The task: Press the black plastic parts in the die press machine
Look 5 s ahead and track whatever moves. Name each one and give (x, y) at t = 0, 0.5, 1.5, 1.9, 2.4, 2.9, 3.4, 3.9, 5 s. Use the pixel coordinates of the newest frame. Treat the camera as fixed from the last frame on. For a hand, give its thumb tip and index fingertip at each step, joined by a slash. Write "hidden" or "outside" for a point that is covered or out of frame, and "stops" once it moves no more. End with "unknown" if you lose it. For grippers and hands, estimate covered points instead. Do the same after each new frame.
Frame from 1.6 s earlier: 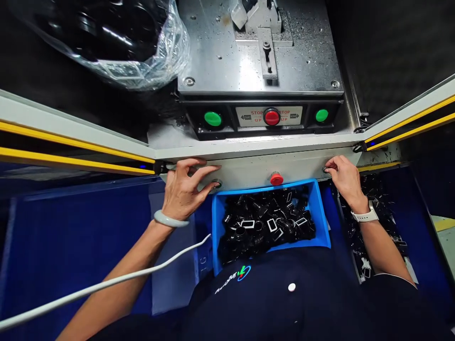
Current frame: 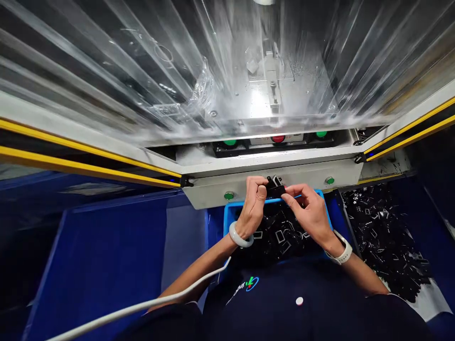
black plastic part: (274, 188) (270, 163) (263, 48) (263, 48) hidden hidden hidden hidden (285, 58)
black plastic part: hidden hidden hidden hidden hidden hidden hidden (280, 203) (251, 46)
left hand: (262, 186)/(269, 185) (264, 160)/(266, 163) unknown
right hand: (284, 195)/(285, 193) (283, 162)/(288, 156) (351, 188)/(356, 173) (331, 179)/(328, 177) (324, 186)/(320, 185) (294, 208)/(287, 207) (306, 211)/(300, 211) (294, 201)/(293, 201) (264, 63)/(275, 47)

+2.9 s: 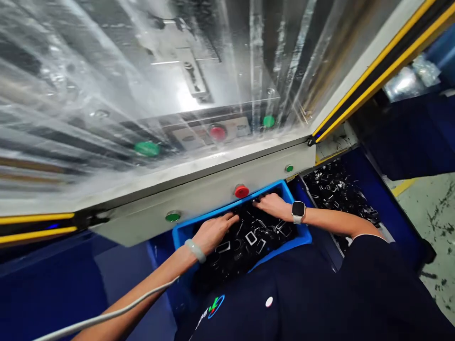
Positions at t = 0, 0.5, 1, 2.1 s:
black plastic part: hidden hidden (241, 204) (142, 9)
left hand: (225, 225)/(237, 223) (225, 228)/(232, 222) (225, 195)/(233, 200) outside
right hand: (262, 204)/(256, 204) (273, 203)/(269, 204) (250, 201)/(250, 200) (150, 29)/(163, 7)

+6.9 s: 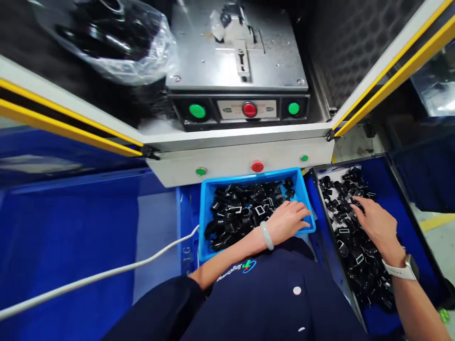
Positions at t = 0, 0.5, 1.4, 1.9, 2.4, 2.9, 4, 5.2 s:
black plastic part: hidden hidden hidden hidden (206, 148) (217, 123) outside hidden
left hand: (309, 226)/(309, 216) (218, 255)/(227, 254) (242, 194)/(243, 200) (231, 194)/(236, 196) (211, 166)/(203, 162) (230, 140)/(231, 128) (222, 19)/(214, 7) (249, 195)/(256, 198)
right hand: (354, 206)/(353, 199) (291, 201)/(289, 205) (278, 185)/(278, 187) (270, 190)/(277, 193) (264, 165)/(269, 165) (238, 135)/(247, 137) (319, 164)/(324, 154) (274, 187)/(269, 187)

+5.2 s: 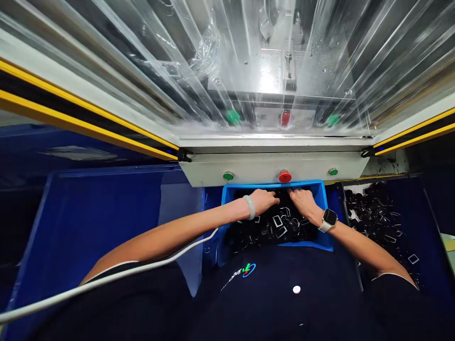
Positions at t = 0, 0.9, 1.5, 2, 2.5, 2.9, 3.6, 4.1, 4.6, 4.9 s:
black plastic part: hidden (280, 192) (267, 156) (253, 9) outside (283, 7) stops
black plastic part: hidden hidden hidden hidden hidden hidden hidden hidden (274, 178) (276, 168)
left hand: (271, 202)/(277, 205) (276, 187)/(277, 190) (268, 149)/(264, 158) (247, 1)/(245, 11) (285, 12)/outside (235, 157)/(236, 153) (273, 190)/(278, 193) (302, 202)/(301, 209) (272, 173)/(269, 174) (262, 156)/(268, 164)
right hand: (296, 196)/(290, 195) (294, 203)/(285, 197) (296, 163)/(281, 159) unknown

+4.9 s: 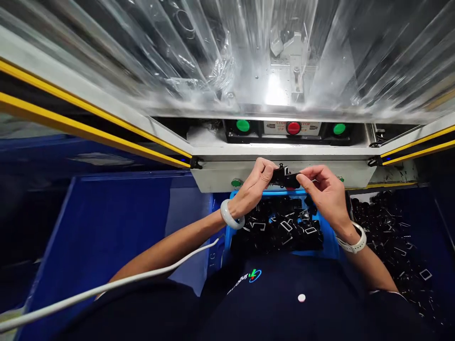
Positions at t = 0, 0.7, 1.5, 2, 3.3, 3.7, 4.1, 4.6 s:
black plastic part: (284, 177) (260, 74) (289, 15) (291, 32) stops
black plastic part: hidden hidden hidden hidden hidden (286, 204) (288, 195) (288, 117)
left hand: (271, 166)/(275, 173) (264, 69)/(257, 73) (295, 33)/(291, 14) (240, 182)/(238, 170) (270, 209)/(281, 213) (279, 208)/(289, 207) (282, 187)/(289, 188) (280, 113)/(281, 111)
right hand: (298, 176)/(301, 176) (294, 43)/(308, 34) (371, 201)/(371, 180) (342, 181)/(341, 179) (310, 207)/(305, 205) (320, 206)/(318, 206) (296, 200)/(301, 200) (293, 100)/(296, 98)

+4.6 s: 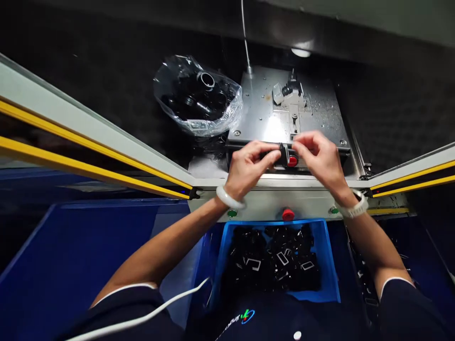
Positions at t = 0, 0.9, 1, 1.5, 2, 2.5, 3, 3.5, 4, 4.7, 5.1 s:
black plastic part: (287, 155) (292, 89) (292, 89) (292, 89) (292, 89) (292, 89) (292, 89) (292, 89) (292, 89) (313, 102) hidden
black plastic part: hidden hidden hidden hidden hidden (265, 245) (277, 227) (278, 220) (279, 217) (280, 78) (292, 88)
right hand: (291, 143)/(293, 140) (356, 228)/(357, 210) (344, 221)/(342, 210) (337, 207)/(336, 206) (315, 257)/(310, 258) (308, 244)/(301, 240) (304, 234)/(305, 234) (298, 233)/(299, 234) (289, 215)/(289, 217) (295, 112)/(305, 95) (355, 228)/(353, 209)

